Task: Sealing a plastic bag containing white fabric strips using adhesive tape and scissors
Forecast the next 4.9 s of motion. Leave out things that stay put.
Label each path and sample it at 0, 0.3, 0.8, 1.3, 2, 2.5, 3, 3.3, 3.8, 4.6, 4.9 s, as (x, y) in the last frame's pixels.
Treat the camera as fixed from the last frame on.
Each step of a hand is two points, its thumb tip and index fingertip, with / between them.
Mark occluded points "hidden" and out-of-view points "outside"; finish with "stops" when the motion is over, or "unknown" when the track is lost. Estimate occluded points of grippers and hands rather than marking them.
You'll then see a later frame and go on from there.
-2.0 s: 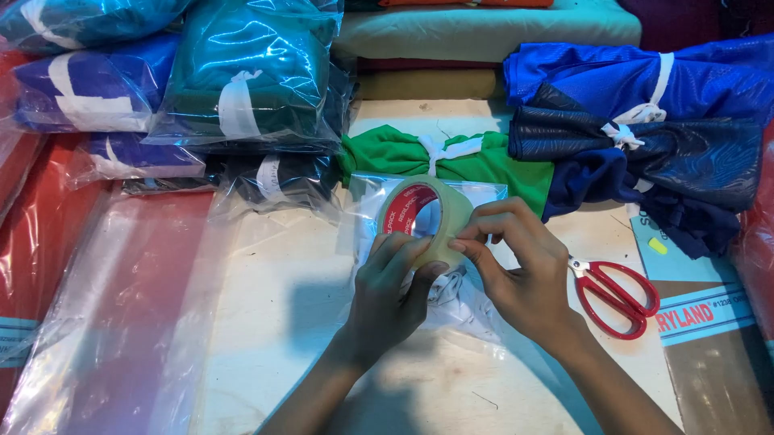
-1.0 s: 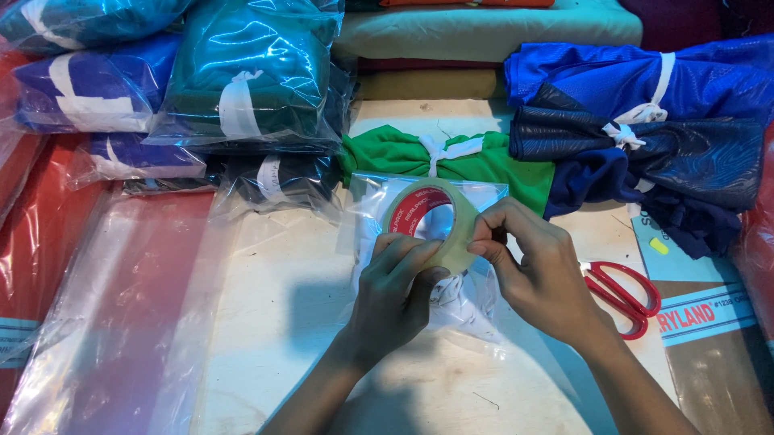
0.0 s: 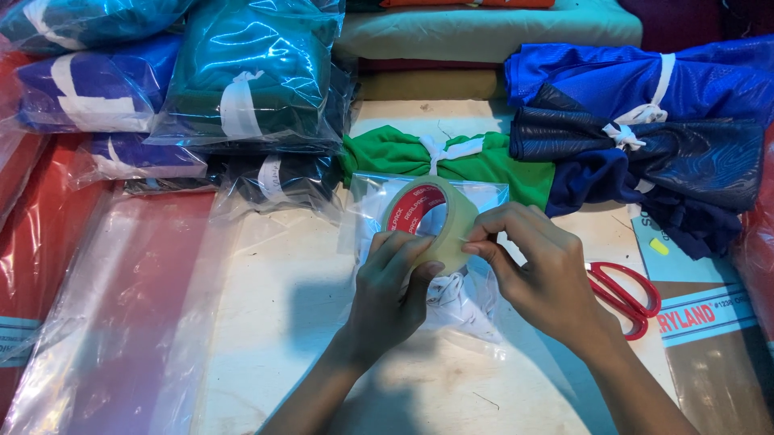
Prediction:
roll of clear tape with red core: (429, 226) (437, 234) (435, 231) (437, 233) (438, 235) (441, 235) (440, 234) (448, 245) (454, 278) (447, 271) (449, 274)
left hand: (437, 260)/(440, 242) (445, 271)/(452, 251) (440, 269)/(439, 246) (442, 272)/(438, 247) (439, 273)/(437, 245) (439, 274)/(439, 248) (453, 284)/(440, 254) (476, 290)/(450, 225) (479, 278)/(485, 221) (464, 283)/(479, 206) (467, 287)/(479, 206)
right hand: (468, 235)/(470, 239) (489, 247)/(495, 252) (477, 246)/(487, 241) (491, 237)/(498, 233) (512, 230)/(510, 228) (522, 222)/(516, 227) (522, 214)/(524, 210) (513, 200)/(521, 198) (468, 192)/(471, 199) (594, 301)/(602, 255) (605, 308)/(597, 248)

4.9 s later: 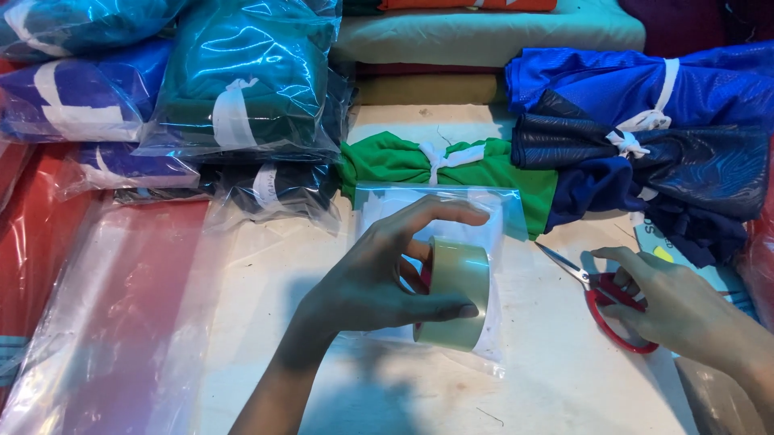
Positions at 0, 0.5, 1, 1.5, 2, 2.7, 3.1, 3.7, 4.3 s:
roll of clear tape with red core: (452, 294) (452, 296) (429, 308) (427, 312) (423, 313) stops
red-handled scissors: (603, 295) (653, 275) (624, 317) (546, 311) (535, 308) (538, 307) (538, 304) stops
left hand: (471, 308)/(483, 221) (474, 321)/(482, 232) (448, 331)/(476, 230) (445, 344)/(487, 252) (441, 339)/(485, 248) (435, 344)/(482, 251) stops
right hand: (609, 317)/(599, 256) (648, 317)/(638, 246) (622, 345)/(558, 293) (537, 342)/(496, 289) (523, 345)/(489, 292) (525, 318)/(495, 295) (530, 324)/(496, 291) (531, 324)/(500, 289) (528, 315)/(493, 292)

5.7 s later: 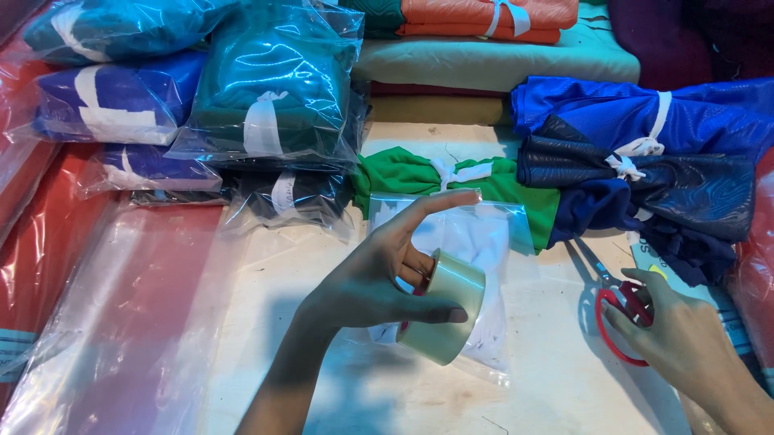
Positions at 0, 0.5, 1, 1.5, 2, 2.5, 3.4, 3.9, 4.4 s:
roll of clear tape with red core: (443, 306) (472, 298) (491, 302) (488, 309) (495, 315) (514, 341) (580, 305) stops
red-handled scissors: (618, 297) (670, 314) stops
short piece of clear tape: (486, 205) (483, 175) (455, 169) (458, 176) (462, 194) (458, 195) (438, 179) (487, 245) (505, 156)
left hand: (458, 319)/(473, 199) (445, 303)/(468, 173) (458, 283)/(446, 175) (452, 264)/(443, 186) (462, 262)/(457, 207) (454, 262)/(455, 198) (423, 205)/(434, 180) (461, 243)/(487, 246) (399, 202)/(366, 204)
right hand: (608, 319)/(633, 268) (602, 300)/(619, 253) (514, 265)/(497, 241) (507, 266)/(486, 254) (511, 270)/(482, 258) (521, 292)/(481, 280) (586, 280)/(592, 252) (499, 229)/(493, 237) (484, 224)/(511, 162)

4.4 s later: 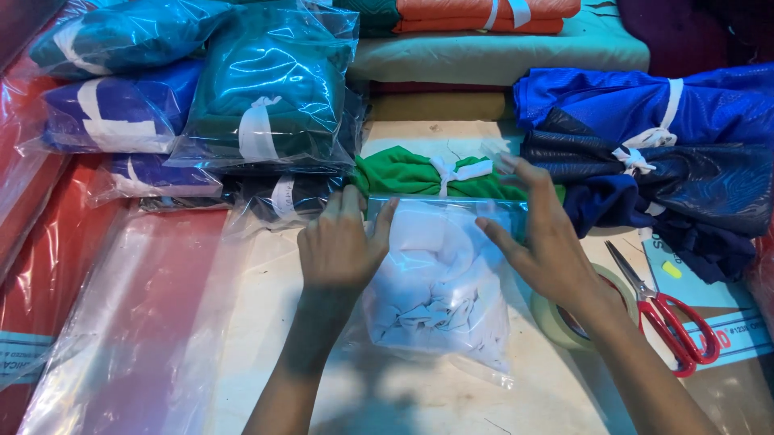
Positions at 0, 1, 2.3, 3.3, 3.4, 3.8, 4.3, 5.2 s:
clear plastic bag of white fabric strips: (439, 280) (455, 273) (449, 260) stops
short piece of clear tape: (498, 155) (488, 110) (454, 240) (454, 283) stops
left hand: (394, 204)/(362, 207) (416, 272)/(396, 195) (411, 299)/(382, 221) (413, 287)/(390, 240) (415, 288)/(406, 253) (424, 289)/(422, 283) (422, 286)/(415, 261) (399, 265)/(366, 230)
right hand: (479, 225)/(504, 161) (467, 225)/(491, 119) (446, 305)/(467, 270) (456, 302)/(473, 281) (453, 303)/(468, 282) (455, 314)/(477, 282) (448, 323)/(457, 288) (445, 335)/(449, 303)

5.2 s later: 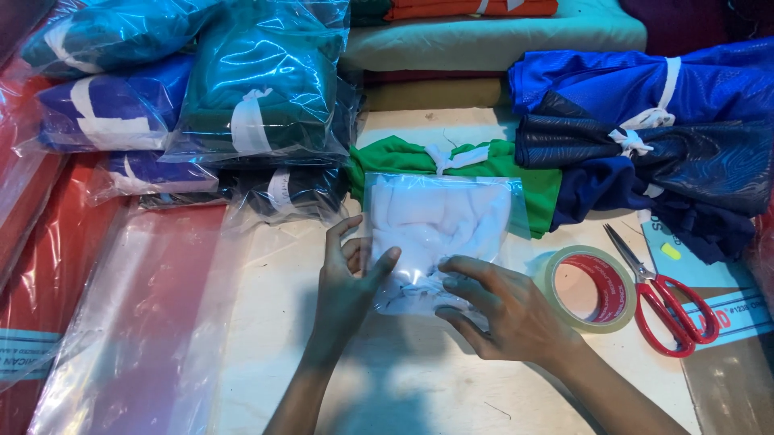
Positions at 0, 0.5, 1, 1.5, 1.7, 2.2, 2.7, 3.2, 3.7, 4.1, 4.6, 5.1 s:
clear plastic bag of white fabric strips: (439, 243) (460, 249) (458, 259) (448, 258) (447, 257) (453, 257) (446, 256) (445, 253) (442, 255) (442, 256) (434, 255) (432, 251)
short piece of clear tape: (445, 268) (510, 82) (431, 86) (365, 92) (385, 91) (537, 106) (547, 112) (545, 105) (535, 117) (530, 110) (384, 82) (444, 237)
left hand: (394, 251)/(362, 218) (410, 281)/(363, 218) (411, 279)/(409, 235) (405, 284)/(397, 218) (401, 283)/(399, 220) (402, 285)/(399, 219) (397, 277)/(400, 221) (395, 271)/(397, 227) (397, 280)/(392, 225) (394, 281)/(393, 223) (396, 278)/(393, 224) (396, 275)/(380, 213)
right hand: (441, 318)/(444, 287) (486, 201)/(512, 85) (435, 196)/(441, 93) (393, 187)/(378, 103) (407, 187)/(397, 98) (535, 191)/(540, 105) (528, 192)/(553, 113) (521, 182)/(551, 110) (520, 193)/(539, 123) (516, 186)/(531, 108) (394, 189)/(392, 88) (446, 300)/(467, 249)

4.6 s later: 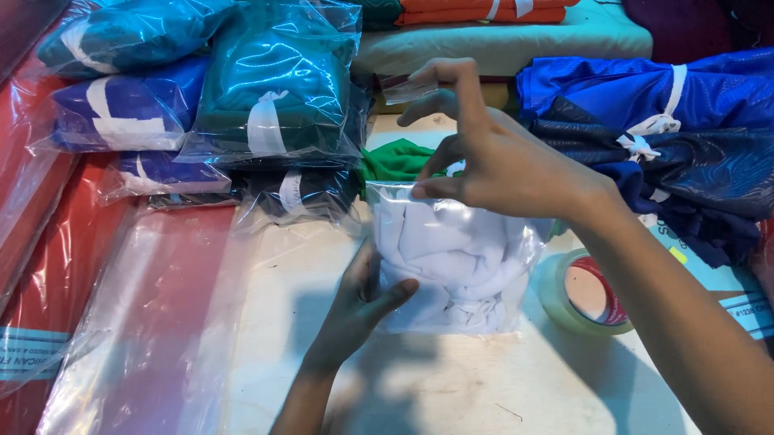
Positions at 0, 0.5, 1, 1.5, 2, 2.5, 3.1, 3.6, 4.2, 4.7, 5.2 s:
clear plastic bag of white fabric strips: (453, 259) (449, 255) (447, 249) (448, 249) (447, 249) (445, 249) (443, 248) (442, 248) (439, 246) stops
short piece of clear tape: (409, 88) (463, 241) (467, 262) (459, 264) hidden hidden hidden hidden (463, 269) (465, 276) (463, 275)
left hand: (414, 281)/(409, 228) (414, 278)/(395, 216) (421, 280)/(386, 223) (419, 278)/(384, 217) (419, 278)/(386, 220) (419, 278)/(385, 221) (418, 276)/(385, 221) (419, 277)/(385, 219) stops
right hand: (415, 193)/(417, 94) (463, 303)/(488, 253) (465, 281)/(461, 276) (456, 283)/(455, 282) (451, 286)/(456, 284) (452, 283)/(457, 285) (452, 283)/(454, 286) (452, 284)/(454, 285) (469, 275)/(460, 275) (473, 283)/(465, 285) (469, 283)/(465, 287)

